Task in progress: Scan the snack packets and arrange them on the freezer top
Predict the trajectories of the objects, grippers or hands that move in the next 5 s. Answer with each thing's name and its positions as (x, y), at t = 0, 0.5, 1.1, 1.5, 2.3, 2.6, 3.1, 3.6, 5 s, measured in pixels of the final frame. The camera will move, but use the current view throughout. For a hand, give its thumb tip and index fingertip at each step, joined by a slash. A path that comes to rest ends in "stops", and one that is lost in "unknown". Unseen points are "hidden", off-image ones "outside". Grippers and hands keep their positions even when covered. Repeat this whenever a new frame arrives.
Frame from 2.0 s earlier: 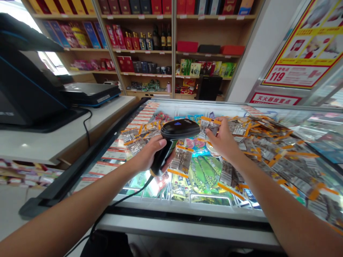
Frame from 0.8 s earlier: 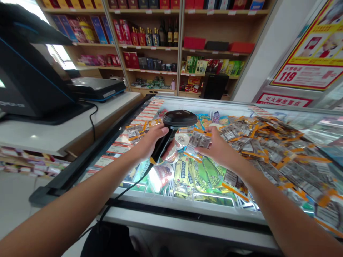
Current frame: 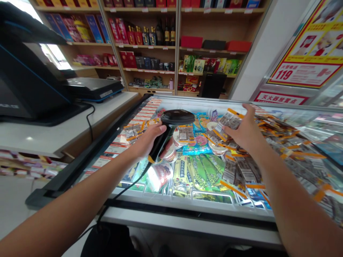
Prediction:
black handheld barcode scanner: (169, 128) (157, 120) (166, 133) (170, 135) (168, 132) (156, 120) (142, 112) (152, 117) (175, 143)
orange-edged clear snack packet: (185, 133) (185, 133) (199, 130) (202, 128) (204, 126) (231, 124) hidden hidden hidden
orange-edged clear snack packet: hidden hidden hidden hidden hidden hidden (164, 125) (195, 120) (212, 118)
left hand: (168, 127)/(170, 135) (156, 115)/(159, 126) (168, 129)/(166, 137) (168, 129)/(171, 147) (165, 126)/(171, 144) (153, 114)/(164, 127) (140, 105)/(148, 118) (150, 111)/(157, 126) (172, 138)/(169, 163)
right hand: (222, 127)/(240, 107) (188, 130)/(190, 124) (193, 138)/(196, 121) (195, 135)/(198, 118) (198, 134)/(201, 116) (221, 131)/(231, 114) (172, 129)/(163, 117) (196, 120)/(193, 123) (211, 117)/(211, 120)

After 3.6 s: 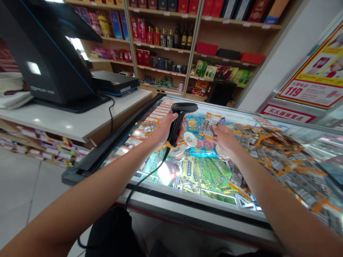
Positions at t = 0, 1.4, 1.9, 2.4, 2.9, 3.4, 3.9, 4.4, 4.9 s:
black handheld barcode scanner: (179, 118) (198, 142) (197, 140) (193, 132) (157, 102) (165, 108) (193, 132) (193, 133) (188, 126)
orange-edged clear snack packet: (210, 125) (227, 125) (229, 125) (256, 120) hidden hidden hidden hidden hidden
orange-edged clear snack packet: hidden hidden hidden hidden hidden (189, 137) (219, 129) (220, 127) (255, 123)
left hand: (179, 113)/(182, 125) (197, 137)/(190, 159) (196, 136)/(190, 157) (193, 130)/(188, 144) (157, 95)/(162, 104) (165, 104)/(166, 114) (191, 124)/(190, 147) (195, 126)/(192, 144) (188, 120)/(190, 136)
right hand: (211, 124)/(207, 127) (227, 124)/(226, 127) (230, 124)/(227, 126) (256, 125)/(252, 117) (197, 130)/(197, 128) (185, 146)/(186, 139) (210, 131)/(211, 125) (213, 131)/(214, 125) (254, 124)/(262, 118)

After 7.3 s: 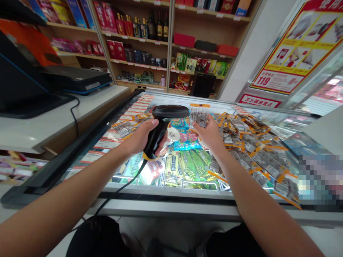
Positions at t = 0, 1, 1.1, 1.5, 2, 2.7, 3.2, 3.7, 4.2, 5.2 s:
black handheld barcode scanner: (162, 124) (143, 108) (134, 102) (126, 99) (148, 112) (162, 127) (149, 114) (113, 96) (119, 98) (165, 126)
orange-edged clear snack packet: hidden hidden hidden (147, 121) (188, 118) (194, 124) (235, 120) hidden hidden hidden
orange-edged clear snack packet: hidden hidden hidden hidden hidden hidden hidden (131, 118) (140, 117) (197, 120)
left hand: (160, 119)/(166, 134) (139, 105)/(152, 114) (130, 99)/(141, 109) (124, 92)/(130, 104) (145, 107)/(155, 125) (161, 124)/(165, 134) (148, 110)/(154, 122) (107, 88)/(120, 99) (117, 95)/(125, 103) (163, 123)/(168, 131)
right hand: (193, 122)/(197, 118) (181, 136)/(180, 124) (164, 138)/(163, 125) (143, 129)/(145, 120) (186, 116)/(185, 120) (192, 123)/(193, 122) (230, 118)/(250, 110) (158, 124)/(157, 114) (145, 122)/(146, 116) (197, 120)/(196, 125)

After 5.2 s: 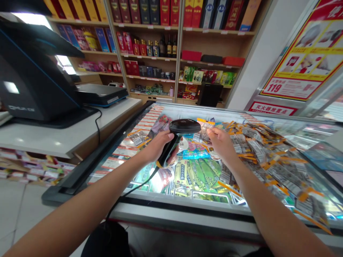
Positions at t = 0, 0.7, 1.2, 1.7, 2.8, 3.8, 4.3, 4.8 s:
black handheld barcode scanner: (176, 136) (149, 114) (126, 112) (131, 112) (175, 138) (177, 139) (188, 145) (186, 146)
orange-edged clear snack packet: (205, 131) (238, 132) hidden hidden hidden hidden hidden hidden
orange-edged clear snack packet: (137, 138) (138, 141) (139, 144) (151, 133) (207, 129) (236, 145) hidden hidden
left hand: (175, 134)/(179, 141) (146, 109)/(154, 119) (125, 104)/(130, 112) (131, 102)/(138, 112) (174, 135)/(178, 142) (179, 149)/(181, 144) (190, 156)/(186, 145) (158, 125)/(156, 127)
right hand: (206, 130)/(205, 135) (237, 132)/(238, 131) (140, 142)/(144, 136) (154, 141)/(157, 139) (201, 133)/(208, 134) (231, 144)/(232, 135) (221, 160)/(217, 158) (178, 148)/(195, 149)

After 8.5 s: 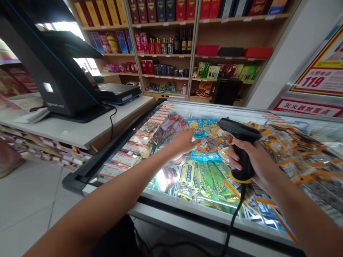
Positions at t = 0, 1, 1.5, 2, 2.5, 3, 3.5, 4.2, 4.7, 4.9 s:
black handheld barcode scanner: (241, 145) (231, 153) (245, 144) (330, 125) (300, 124) (235, 149) (233, 152) (256, 141) (270, 137) (281, 134)
orange-edged clear snack packet: (209, 144) (181, 127) (169, 120) (156, 130) (156, 130) (156, 130) (156, 130) hidden hidden hidden
orange-edged clear snack packet: hidden hidden (224, 141) (224, 141) (212, 142) (186, 118) (187, 118) (172, 122) (164, 127) (159, 127)
right hand: (230, 138)/(227, 142) (219, 147)/(223, 155) (235, 138)/(232, 142) (342, 122)/(318, 119) (295, 118)/(286, 117) (229, 144)/(225, 147) (223, 147)/(228, 156) (247, 135)/(244, 139) (262, 132)/(260, 135) (273, 128)/(275, 133)

